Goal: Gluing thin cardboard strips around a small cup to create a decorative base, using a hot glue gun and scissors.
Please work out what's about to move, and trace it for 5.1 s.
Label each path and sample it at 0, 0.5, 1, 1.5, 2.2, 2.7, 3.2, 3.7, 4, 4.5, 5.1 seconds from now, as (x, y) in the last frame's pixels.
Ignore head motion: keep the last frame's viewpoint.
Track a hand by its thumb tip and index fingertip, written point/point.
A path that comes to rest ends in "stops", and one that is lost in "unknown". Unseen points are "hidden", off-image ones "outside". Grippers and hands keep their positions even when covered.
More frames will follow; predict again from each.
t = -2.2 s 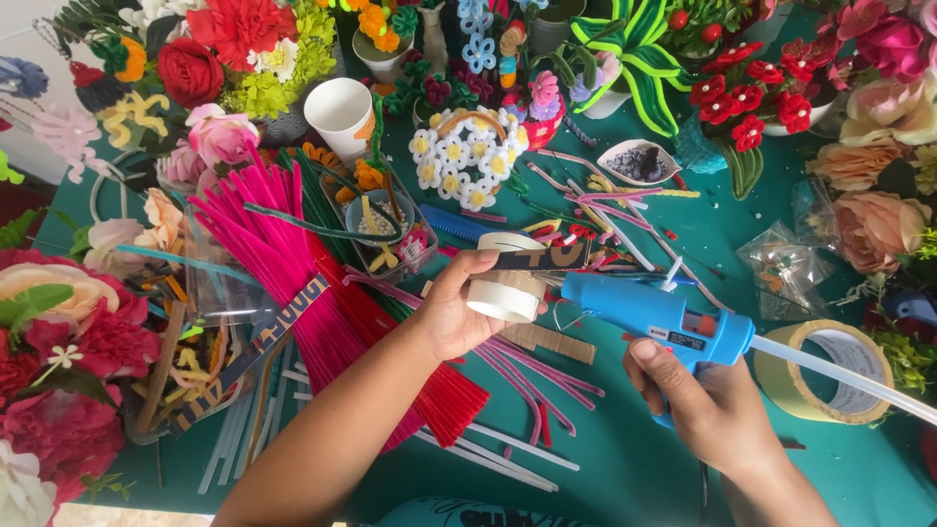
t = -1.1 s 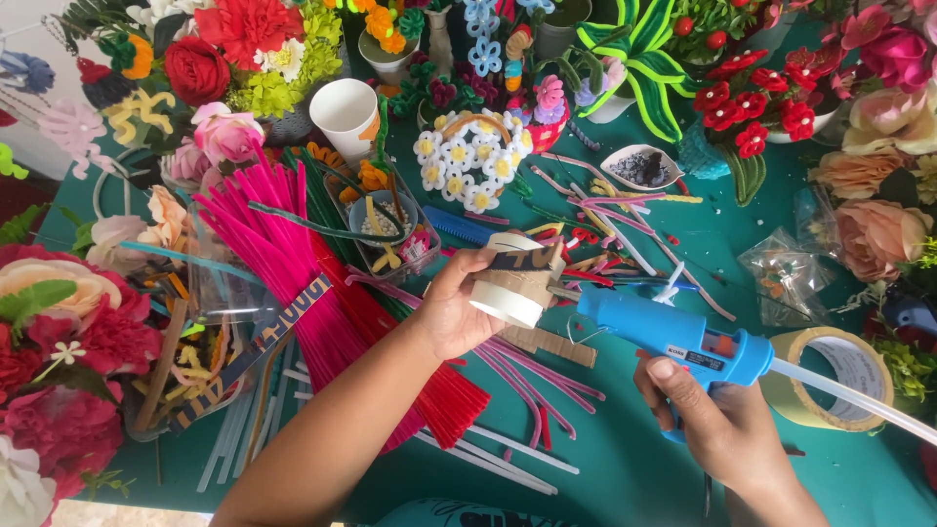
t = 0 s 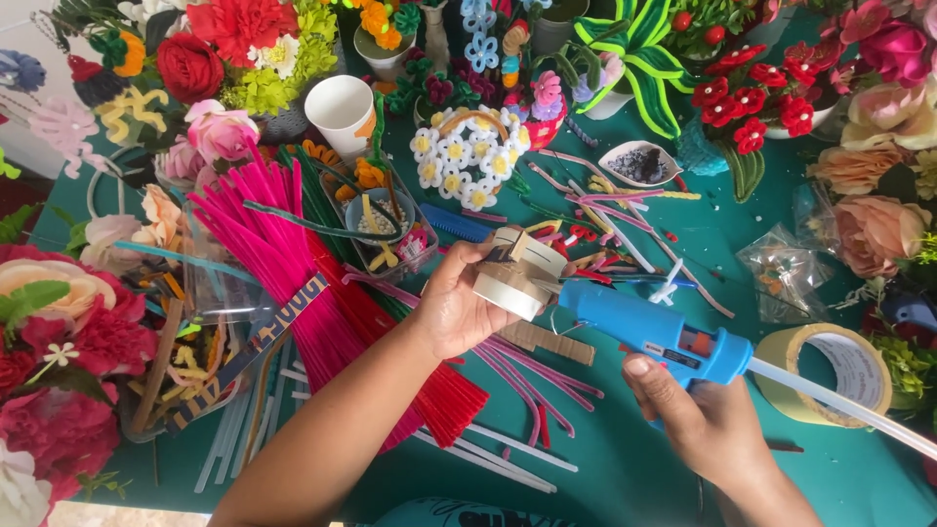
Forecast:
light blue hot glue gun: (660, 335) (669, 340) (667, 339) (668, 337) (666, 339) (665, 337) (657, 339) (657, 340) (659, 339) (660, 336) (907, 394)
right hand: (635, 358)/(634, 389) (643, 361)/(617, 347) (643, 360)/(629, 375) (643, 361)/(633, 373) (641, 365)/(635, 379) (636, 365)/(634, 374) (631, 370)/(629, 375) (631, 372)/(631, 379) (632, 369)/(631, 372) (635, 366)/(629, 367) outside/(840, 398)

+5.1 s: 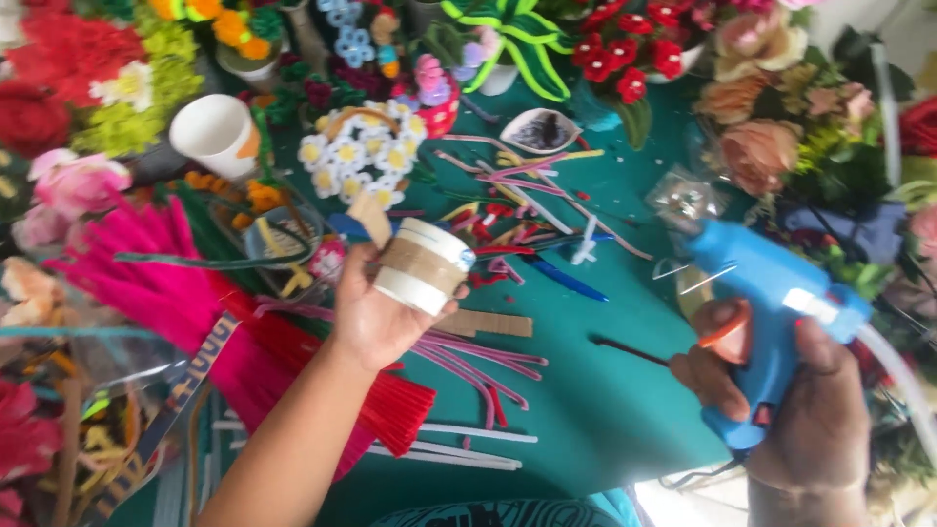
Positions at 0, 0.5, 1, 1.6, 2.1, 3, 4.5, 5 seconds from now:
small white paper cup with blue lettering: (425, 266) (412, 272) (408, 276) (414, 274) (383, 233) (394, 244) (393, 236) (401, 243)
light blue hot glue gun: (772, 303) (834, 311) (779, 308) (758, 301) stops
cardboard strip with dark blue print: (422, 266) (407, 270) (403, 274) (408, 272) (381, 230) (405, 252) (414, 256) (421, 254)
left hand: (377, 237)/(440, 235) (362, 235)/(428, 233) (352, 237)/(419, 231) (364, 237)/(430, 237) (332, 230)/(362, 193) (375, 256)/(370, 204) (430, 263)/(373, 218) (434, 279)/(378, 217)
right hand: (811, 334)/(728, 318) (861, 321)/(805, 333) (790, 306)/(757, 354) (794, 326)/(816, 342) (545, 225)/(517, 221) (448, 242)/(450, 226) (480, 258)/(478, 243) (483, 243)/(480, 235)

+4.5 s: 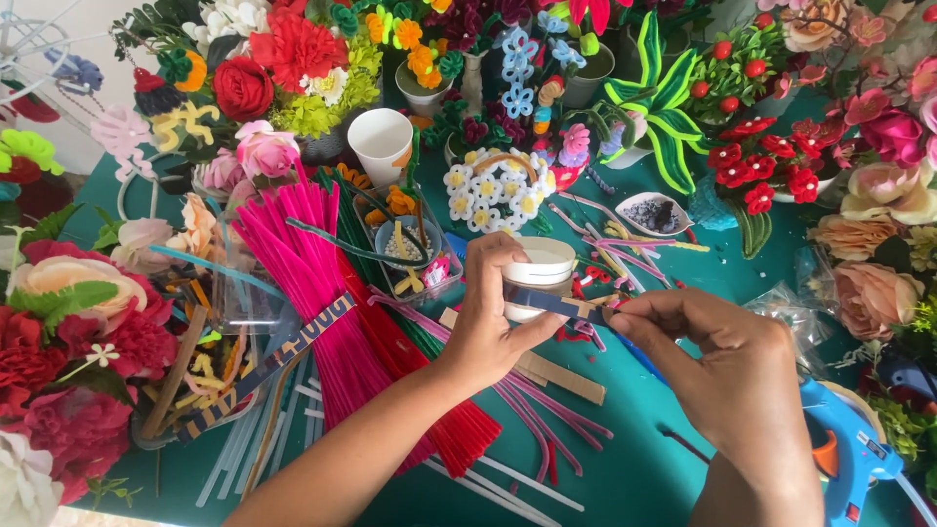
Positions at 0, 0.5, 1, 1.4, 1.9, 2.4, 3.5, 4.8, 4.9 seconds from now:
small white paper cup with blue lettering: (537, 280) (549, 289) (553, 293) (544, 293) (533, 291) (545, 301) (549, 305) (436, 215) (431, 214)
cardboard strip with dark blue print: (553, 303) (562, 304) (559, 303) (550, 300) (547, 296) (549, 308) (555, 304) (439, 196) (434, 195)
brown cardboard strip with small text: (564, 379) (564, 379) (564, 379) (564, 379) (564, 379) (564, 379) (564, 379) (564, 379) (487, 339)
left hand: (560, 313)/(528, 260) (568, 330)/(536, 261) (563, 326)/(539, 264) (534, 309)/(528, 257) (524, 287)/(524, 251) (535, 300)/(525, 267) (544, 301)/(550, 262) (393, 206)/(399, 180) (388, 206)/(392, 180)
right hand: (620, 324)/(620, 311) (623, 311)/(620, 303) (614, 304)/(603, 289) (592, 300)/(584, 295) (586, 301)/(579, 289) (588, 309)/(581, 294) (564, 350)/(565, 266) (528, 339)/(518, 330) (496, 352)/(497, 340)

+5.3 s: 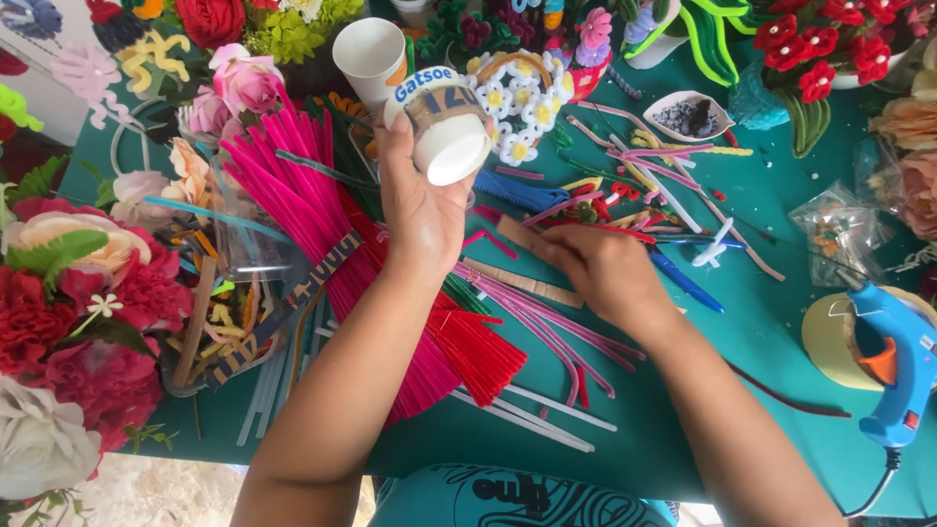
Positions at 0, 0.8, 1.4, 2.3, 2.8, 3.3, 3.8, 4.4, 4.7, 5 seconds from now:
small white paper cup with blue lettering: (441, 124) (484, 148) (527, 173) (537, 184) (530, 188) (539, 194) (548, 200) (556, 200) (566, 205) (568, 211)
cardboard strip with dark blue print: (442, 104) (496, 145) (546, 184) (555, 196) (554, 199) (567, 213) (575, 218) (592, 205) (586, 204) (584, 208)
plain brown cardboard strip: (524, 284) (577, 233) (617, 161) (644, 160) (637, 170) (645, 185) (670, 188) (703, 191) (732, 196) (749, 197)
brown cardboard strip with small text: (549, 252) (563, 257) (576, 263) stops
left hand: (393, 116)/(395, 89) (474, 144)/(464, 111) (545, 204)/(506, 142) (558, 217)/(532, 144) (558, 223)/(516, 147) (566, 242)/(528, 155) (554, 231)/(531, 155) (575, 245)/(560, 140) (573, 254)/(561, 164) (579, 258)/(561, 175)
right hand: (544, 248)/(541, 243) (554, 259)/(549, 246) (594, 234)/(590, 232) (582, 232)/(585, 236) (572, 237)/(575, 244) (570, 236)/(572, 248) (576, 239)/(582, 257) (578, 239)/(589, 257) (588, 243)/(599, 251) (592, 251)/(598, 257)

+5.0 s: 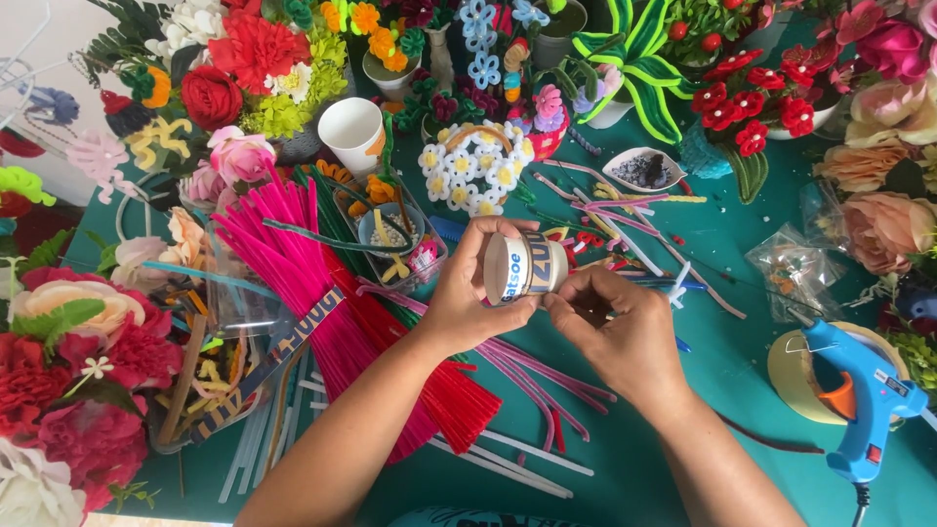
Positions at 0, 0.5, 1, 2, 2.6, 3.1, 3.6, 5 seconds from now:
small white paper cup with blue lettering: (524, 268) (514, 262) (463, 226) hidden hidden (282, 240) (447, 296) (457, 304)
cardboard strip with dark blue print: (539, 265) (526, 255) (454, 215) hidden hidden (268, 231) (445, 287) (465, 299)
plain brown cardboard strip: (548, 300) (578, 311) (556, 206) hidden hidden (421, 178) (529, 288) (515, 319)
left hand: (537, 310)/(516, 237) (531, 294)/(509, 234) (465, 235)/(439, 185) unknown
right hand: (550, 303)/(556, 308) (553, 292)/(565, 289) (605, 317)/(601, 308) (435, 471)/(399, 428) (377, 497)/(317, 497) (397, 526)/(379, 494) (633, 363)/(626, 344) (497, 337)/(502, 311)

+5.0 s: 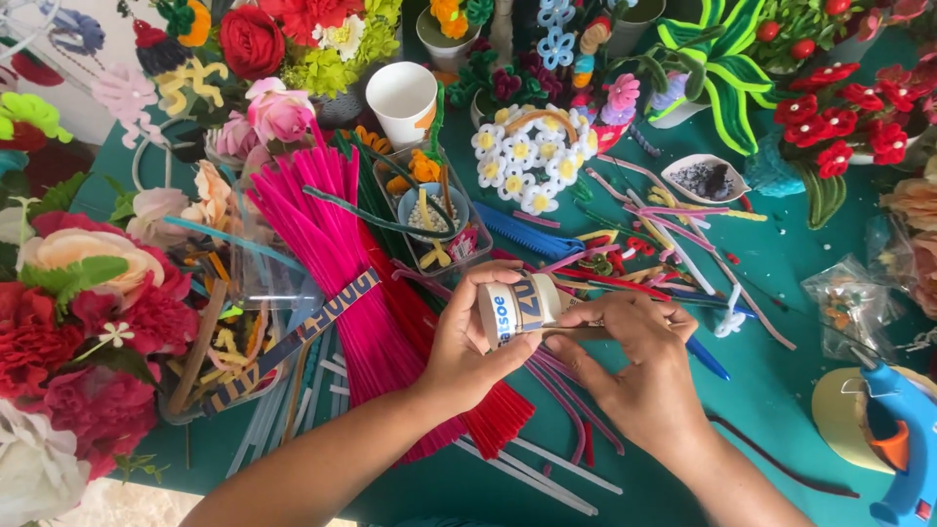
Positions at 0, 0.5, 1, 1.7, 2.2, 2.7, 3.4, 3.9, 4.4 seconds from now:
small white paper cup with blue lettering: (518, 309) (529, 315) (526, 316) (518, 310) (519, 314) (521, 316) (520, 314) (500, 299) (528, 310)
cardboard strip with dark blue print: (527, 305) (542, 309) (540, 309) (529, 303) (529, 308) (531, 311) (529, 309) (497, 288) (534, 307)
plain brown cardboard strip: (580, 332) (597, 344) (587, 348) (613, 336) (615, 340) (615, 343) (612, 350) (597, 286) (642, 327)
left hand: (534, 343)/(516, 282) (546, 353)/(529, 292) (547, 356)/(530, 296) (539, 342)/(515, 280) (539, 351)/(521, 289) (540, 354)/(524, 291) (544, 345)/(519, 284) (506, 310)/(487, 263) (535, 343)/(528, 289)
right hand: (555, 349)/(563, 321) (559, 348)/(563, 329) (552, 347)/(567, 338) (558, 342)/(560, 325) (555, 351)/(560, 326) (555, 347)/(561, 336) (562, 348)/(543, 336) (631, 328)/(673, 323) (561, 339)/(572, 321)

